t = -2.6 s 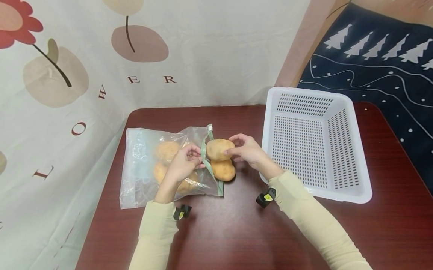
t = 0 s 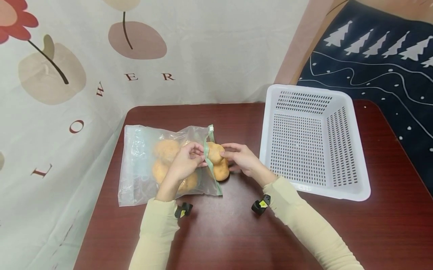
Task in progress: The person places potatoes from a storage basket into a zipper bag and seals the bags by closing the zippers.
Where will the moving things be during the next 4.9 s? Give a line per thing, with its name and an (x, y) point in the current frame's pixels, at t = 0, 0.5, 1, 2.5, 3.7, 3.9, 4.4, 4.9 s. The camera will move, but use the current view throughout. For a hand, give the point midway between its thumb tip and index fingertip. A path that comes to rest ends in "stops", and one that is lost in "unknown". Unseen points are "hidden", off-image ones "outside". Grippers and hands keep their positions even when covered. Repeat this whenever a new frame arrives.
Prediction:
pale yellow potato: (213, 152) (209, 152) (206, 151) (197, 140) stops
golden brown potato: (219, 170) (216, 170) (213, 169) (205, 163) stops
right hand: (214, 150) (211, 151) (210, 153) (209, 159) (213, 136) (210, 137) (207, 141) (205, 142)

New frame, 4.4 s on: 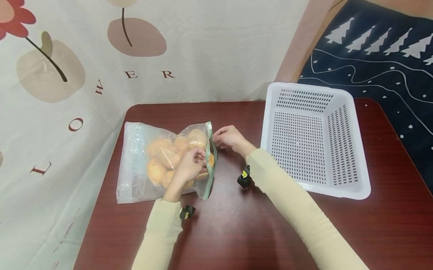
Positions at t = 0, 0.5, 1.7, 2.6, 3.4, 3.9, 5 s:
clear zipper bag with green seal: (167, 161) (168, 161) (174, 156) (206, 136) (210, 133) (210, 132) (207, 138)
left hand: (200, 160) (200, 161) (196, 156) (189, 137) (187, 145) (183, 145) (174, 143)
right hand: (207, 140) (205, 141) (207, 134) (218, 107) (222, 101) (236, 92) (235, 107)

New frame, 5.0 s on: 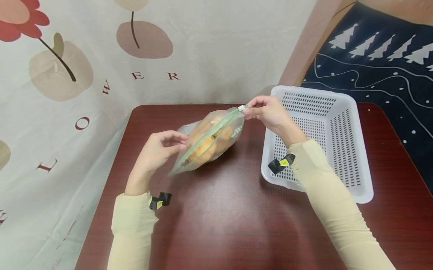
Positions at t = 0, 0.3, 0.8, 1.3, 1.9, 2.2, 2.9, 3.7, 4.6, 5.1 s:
left hand: (179, 144) (181, 140) (188, 123) (209, 105) (219, 105) (219, 105) (216, 104) (215, 105) (208, 113) (205, 115)
right hand: (239, 110) (237, 109) (225, 109) (223, 109) (222, 110) (223, 110) (220, 108) (218, 109) (223, 106) (223, 105)

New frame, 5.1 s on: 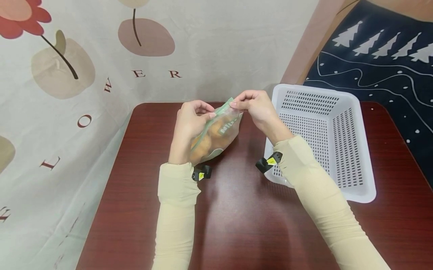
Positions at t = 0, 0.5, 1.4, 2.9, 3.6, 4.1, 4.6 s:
clear zipper bag with green seal: (215, 134) (214, 134) (215, 133) (220, 127) (220, 126) (218, 126) (214, 128)
left hand: (207, 113) (206, 116) (197, 122) (177, 130) (165, 128) (160, 125) (159, 126)
right hand: (226, 103) (227, 103) (234, 102) (255, 100) (260, 101) (258, 108) (254, 116)

